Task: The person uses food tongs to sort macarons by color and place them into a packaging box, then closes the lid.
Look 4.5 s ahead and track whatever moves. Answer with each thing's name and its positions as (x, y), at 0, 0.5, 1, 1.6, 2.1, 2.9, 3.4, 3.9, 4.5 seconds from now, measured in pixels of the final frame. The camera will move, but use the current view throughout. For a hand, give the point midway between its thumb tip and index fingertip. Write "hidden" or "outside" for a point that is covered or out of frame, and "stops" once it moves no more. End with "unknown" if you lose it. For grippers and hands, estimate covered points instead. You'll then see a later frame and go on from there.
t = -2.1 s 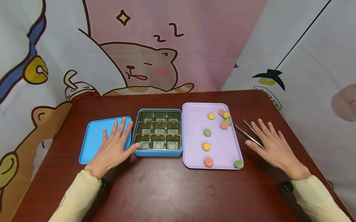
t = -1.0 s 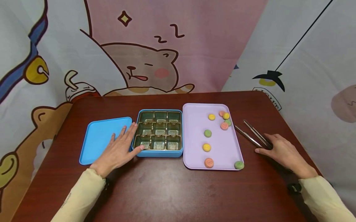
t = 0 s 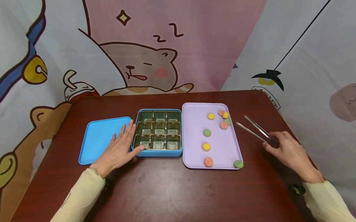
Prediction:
metal food tongs: (256, 131) (253, 133) (239, 142) (228, 149) (228, 149) (227, 148) (215, 142) (194, 137) (170, 135)
yellow macaron: (206, 147) (206, 147) (206, 147) (206, 147) (206, 146) (206, 145) (193, 139) (172, 136) (150, 136)
right hand: (273, 141) (266, 140) (252, 149) (242, 153) (242, 153) (241, 152) (231, 146) (210, 140) (186, 137)

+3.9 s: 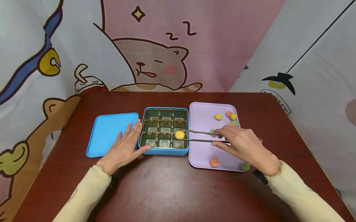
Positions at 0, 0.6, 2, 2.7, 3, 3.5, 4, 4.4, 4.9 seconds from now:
metal food tongs: (202, 137) (178, 133) (177, 132) (230, 124) (238, 124) stops
yellow macaron: (180, 134) (157, 134) (152, 143) stops
right hand: (218, 140) (194, 136) (192, 134) (246, 132) (253, 130) stops

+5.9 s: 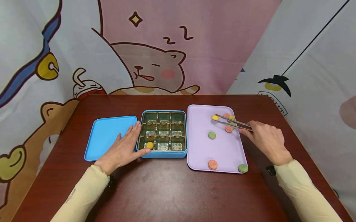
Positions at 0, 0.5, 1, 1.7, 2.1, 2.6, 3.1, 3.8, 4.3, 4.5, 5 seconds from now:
metal food tongs: (234, 123) (230, 123) (222, 122) (206, 118) (194, 120) (181, 124) (172, 128) (167, 128) (175, 123) (187, 121) (214, 118)
yellow macaron: (215, 117) (210, 117) (201, 116) (183, 113) (172, 115) (160, 123) (152, 129) (151, 133) stops
right hand: (250, 132) (246, 131) (238, 131) (225, 127) (212, 126) (200, 130) (189, 132) (185, 132) (194, 129) (205, 128) (230, 125)

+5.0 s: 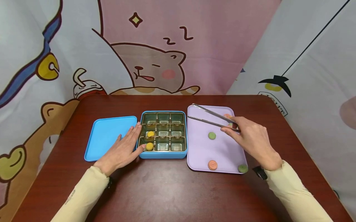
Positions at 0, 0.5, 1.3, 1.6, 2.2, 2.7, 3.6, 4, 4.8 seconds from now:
metal food tongs: (214, 118) (236, 119) (251, 126) (251, 127) (251, 128) (247, 129) (243, 129) (243, 129) (240, 128)
yellow macaron: (231, 118) (231, 118) (231, 118) (231, 118) (231, 119) (227, 121) (224, 123) (223, 123) (220, 123)
right hand: (230, 125) (252, 128) (268, 136) (267, 137) (266, 138) (262, 138) (258, 137) stops

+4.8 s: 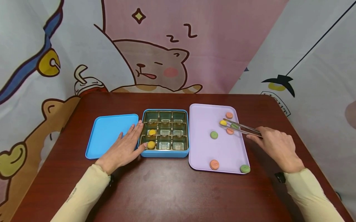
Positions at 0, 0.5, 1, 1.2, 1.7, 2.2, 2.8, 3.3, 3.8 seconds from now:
metal food tongs: (243, 128) (243, 129) (239, 126) (234, 124) (217, 121) (197, 119) (175, 116) (170, 116) (171, 116)
yellow macaron: (223, 123) (223, 123) (218, 119) (212, 118) (195, 115) (175, 115) (155, 117) (152, 117) (152, 122)
right hand: (259, 138) (259, 139) (254, 135) (249, 133) (234, 129) (215, 126) (192, 122) (186, 121) (190, 122)

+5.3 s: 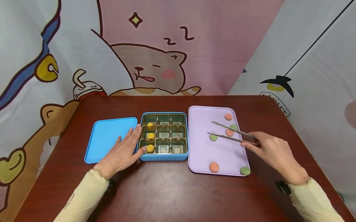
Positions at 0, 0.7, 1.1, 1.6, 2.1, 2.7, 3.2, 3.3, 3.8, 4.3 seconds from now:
metal food tongs: (234, 134) (236, 141) (235, 141) (235, 141) (226, 138) (202, 141) (188, 144) (187, 144) (186, 143) (184, 143)
green macaron: (214, 137) (214, 137) (213, 137) (214, 136) (203, 133) (178, 140) (165, 146) (164, 146) stops
right hand: (250, 143) (253, 148) (251, 148) (252, 148) (244, 145) (219, 146) (205, 146) (204, 146) (202, 143) (202, 144)

